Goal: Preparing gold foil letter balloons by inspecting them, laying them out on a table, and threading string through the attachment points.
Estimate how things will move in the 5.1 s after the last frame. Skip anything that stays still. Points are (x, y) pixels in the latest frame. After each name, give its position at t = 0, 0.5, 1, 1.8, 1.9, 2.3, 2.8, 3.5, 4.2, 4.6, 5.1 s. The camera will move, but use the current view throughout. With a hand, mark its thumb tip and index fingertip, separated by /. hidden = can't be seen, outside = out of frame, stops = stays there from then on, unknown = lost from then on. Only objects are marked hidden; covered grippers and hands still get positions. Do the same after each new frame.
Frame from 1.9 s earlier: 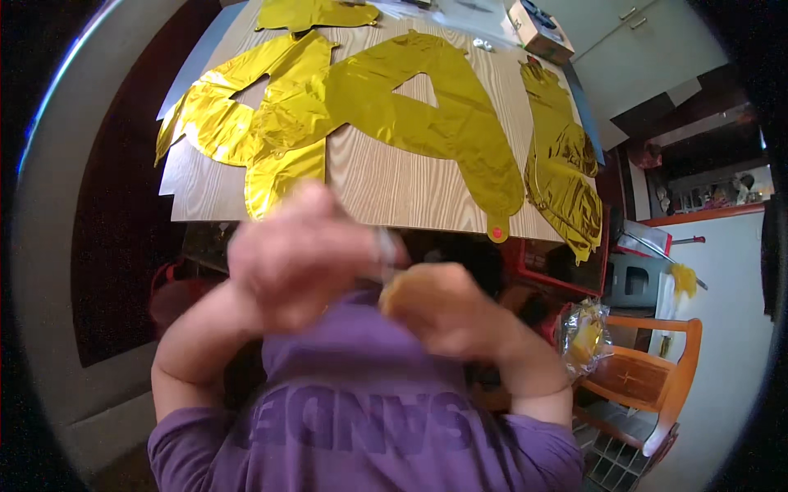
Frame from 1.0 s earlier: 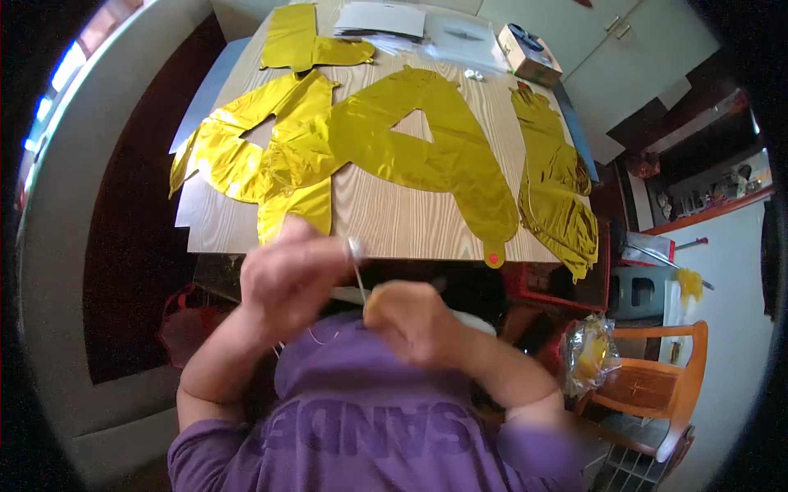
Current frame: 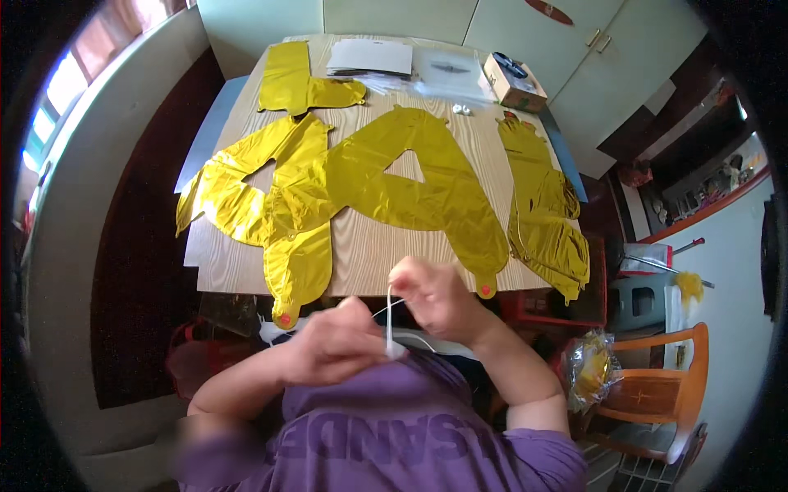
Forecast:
white string: (392, 342) (408, 306) (404, 256) (381, 227) (412, 269) (405, 278) (395, 259) (357, 220) (372, 236) (372, 231) (388, 263)
left hand: (378, 358)/(392, 355) (392, 321)/(404, 316) (391, 281)/(405, 270) (374, 245)/(382, 239) (392, 285)/(404, 281) (395, 291)/(403, 287) (385, 274)/(397, 265) (358, 237)/(370, 231) (365, 248)/(380, 243) (361, 240)/(376, 233) (393, 277)/(392, 270)
right hand: (392, 290)/(400, 298) (413, 244)/(416, 251) (406, 242)/(408, 247) (401, 287)/(406, 291) (436, 204)/(434, 219) (409, 213)/(407, 220) (400, 237)/(402, 233) (375, 282)/(379, 279) (377, 245)/(385, 246) (380, 252)/(388, 250) (402, 255)/(400, 248)

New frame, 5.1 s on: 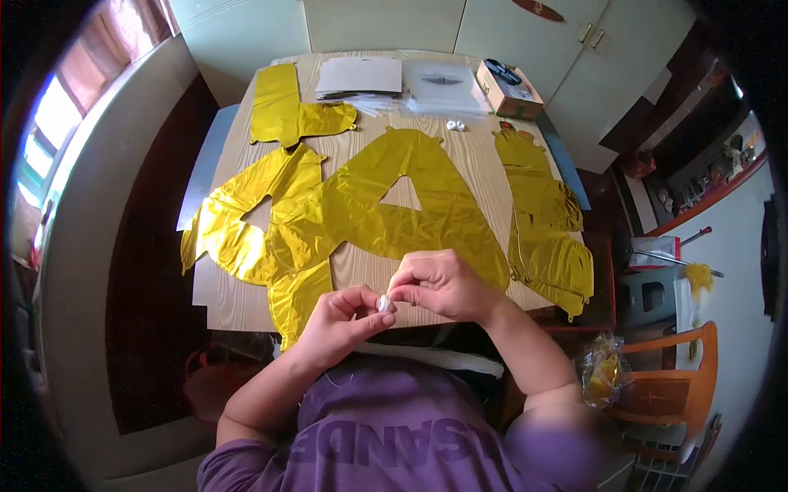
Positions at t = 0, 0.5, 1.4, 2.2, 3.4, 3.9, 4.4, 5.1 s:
white string: (384, 304) (374, 296) (377, 303) (396, 333) (417, 364) (431, 304) (474, 135) (453, 137)
left hand: (390, 316)/(390, 309) (371, 300)/(376, 297) (374, 313)/(381, 305) (375, 343)/(388, 331) (382, 381)/(418, 369) (390, 328)/(420, 300) (350, 310)/(358, 275) (286, 390)/(291, 386)
right hand: (397, 297)/(394, 290) (411, 318)/(408, 307) (391, 313)/(385, 310) (412, 320)/(399, 332) (428, 371)/(419, 354) (435, 310)/(438, 299) (471, 132)/(475, 131) (474, 331)/(469, 341)

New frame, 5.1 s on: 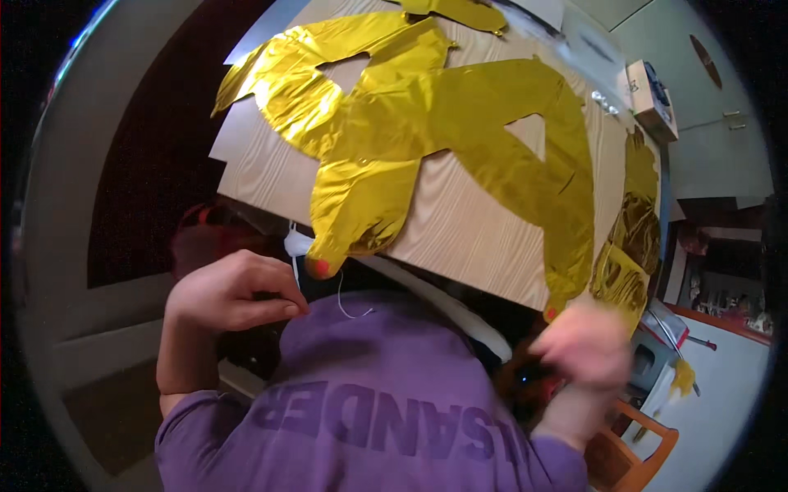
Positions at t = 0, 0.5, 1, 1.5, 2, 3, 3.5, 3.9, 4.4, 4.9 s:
white string: hidden hidden hidden hidden hidden (261, 262) (263, 265) (284, 262) (288, 288) (293, 302)
bundle of white strings: (425, 290) (425, 290) (362, 270) (378, 272) (348, 252) (370, 237) (371, 238) (375, 241) (380, 234) (377, 232)
short thin thread scrap: (348, 314) (334, 300) (336, 305) (247, 259) hidden hidden hidden hidden hidden hidden
left hand: (297, 312)/(304, 308) (316, 290)/(322, 283) (326, 312)/(340, 308) (199, 280)/(196, 270) (270, 232)/(268, 213) (302, 261)/(296, 234) (283, 299)/(281, 297) (276, 270)/(272, 253) (250, 325)/(253, 333) (170, 337)/(166, 337)
right hand: (564, 343)/(551, 349) (359, 333)/(362, 311) (425, 300)/(436, 275) (440, 307)/(445, 289) (441, 299)/(446, 284) (522, 322)/(518, 328) (519, 322)/(515, 325) (523, 323)/(520, 329) (522, 313)/(519, 312) (521, 299)/(517, 305)

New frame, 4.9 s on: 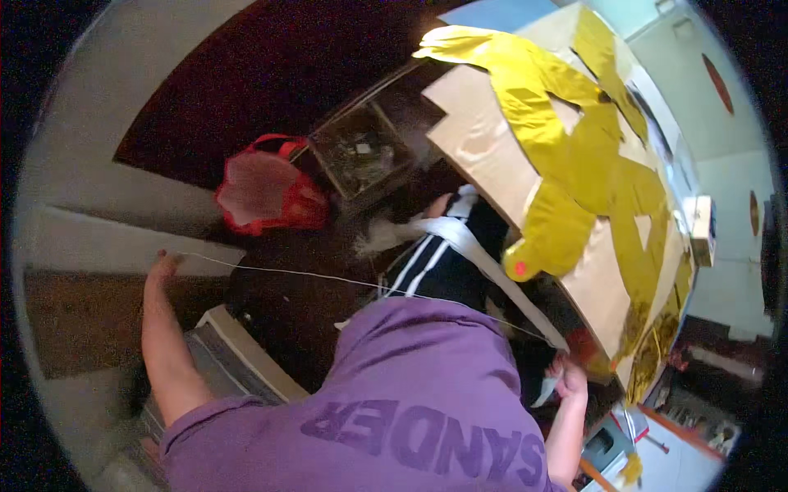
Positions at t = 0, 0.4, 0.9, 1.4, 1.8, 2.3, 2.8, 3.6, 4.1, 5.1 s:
white string: (332, 278) (490, 318) (551, 376) (602, 386) (615, 379) (631, 369) (618, 399) (687, 289) (660, 332) (642, 382)
bundle of white strings: (474, 250) (507, 289) (562, 358) (714, 394) stops
left hand: (182, 258)/(175, 255) (429, 297)/(437, 281) (548, 360)/(535, 354) (597, 412)/(631, 387) (625, 405)/(639, 403) (661, 348)/(661, 350) (588, 396)/(602, 407) (698, 288)/(728, 296) (649, 316)/(668, 318) (621, 378)/(637, 390)
right hand: (565, 353)/(559, 356) (558, 366)/(552, 368) (537, 372)/(554, 344) (613, 395)/(600, 397) (641, 391)/(624, 357) (587, 401)/(595, 392) (636, 389)/(641, 380) (616, 418)/(616, 411) (610, 427)/(641, 395) (659, 372)/(663, 369)

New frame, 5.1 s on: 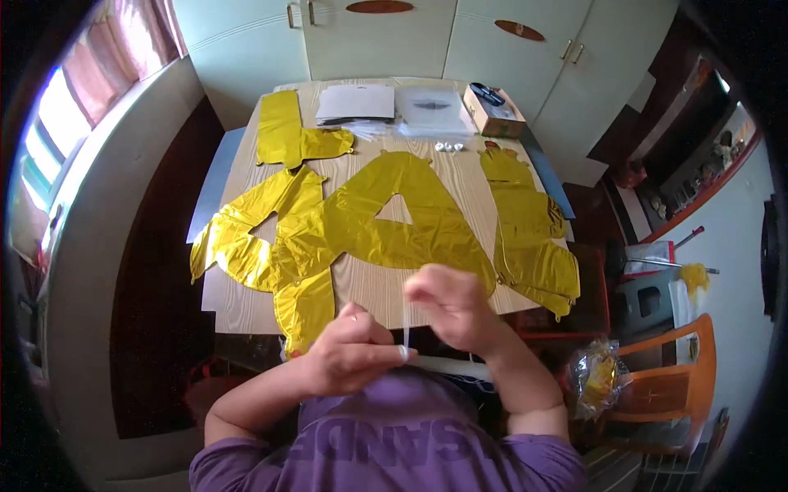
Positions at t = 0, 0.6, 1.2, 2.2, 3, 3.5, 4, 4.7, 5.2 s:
white string: (405, 349) (373, 313) (391, 324) (378, 289) (373, 282) (380, 289) (388, 289) (386, 301) (389, 299)
left hand: (396, 359)/(407, 359) (369, 331)/(384, 322) (379, 334)/(390, 331) (372, 298)/(375, 292) (365, 295)/(376, 282) (382, 302)/(389, 289) (386, 300)/(395, 287) (382, 309)/(389, 305) (385, 308)/(396, 303)
right hand: (414, 327)/(414, 322) (394, 365)/(392, 366) (399, 347)/(401, 345) (394, 361)/(397, 355) (388, 355)/(391, 349) (388, 334)/(395, 331) (394, 311)/(402, 313) (426, 309)/(422, 299) (397, 321)/(402, 319)

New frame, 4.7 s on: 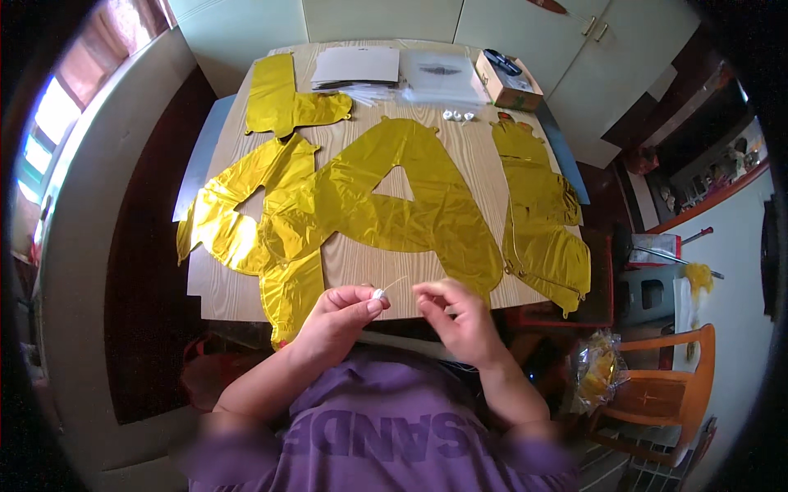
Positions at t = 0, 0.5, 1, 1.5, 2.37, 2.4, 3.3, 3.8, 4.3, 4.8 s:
white string: (378, 294) (381, 292) (401, 346) (396, 327) (396, 333) (395, 330) (387, 313) (392, 323) (396, 345) (394, 329)
left hand: (373, 303)/(380, 299) (376, 302)/(388, 297) (388, 351)/(404, 351) (385, 330)/(400, 335) (389, 341)/(400, 339) (389, 341)/(399, 340) (379, 330)/(390, 315) (387, 338)/(387, 327) (393, 352)/(396, 353) (387, 329)/(392, 333)
right hand: (422, 303)/(419, 291) (389, 317)/(395, 315) (405, 348)/(405, 333) (410, 334)/(396, 323) (401, 314)/(403, 317) (396, 318)/(397, 321) (391, 326)/(390, 329) (399, 327)/(412, 322) (402, 353)/(400, 338) (403, 338)/(406, 327)

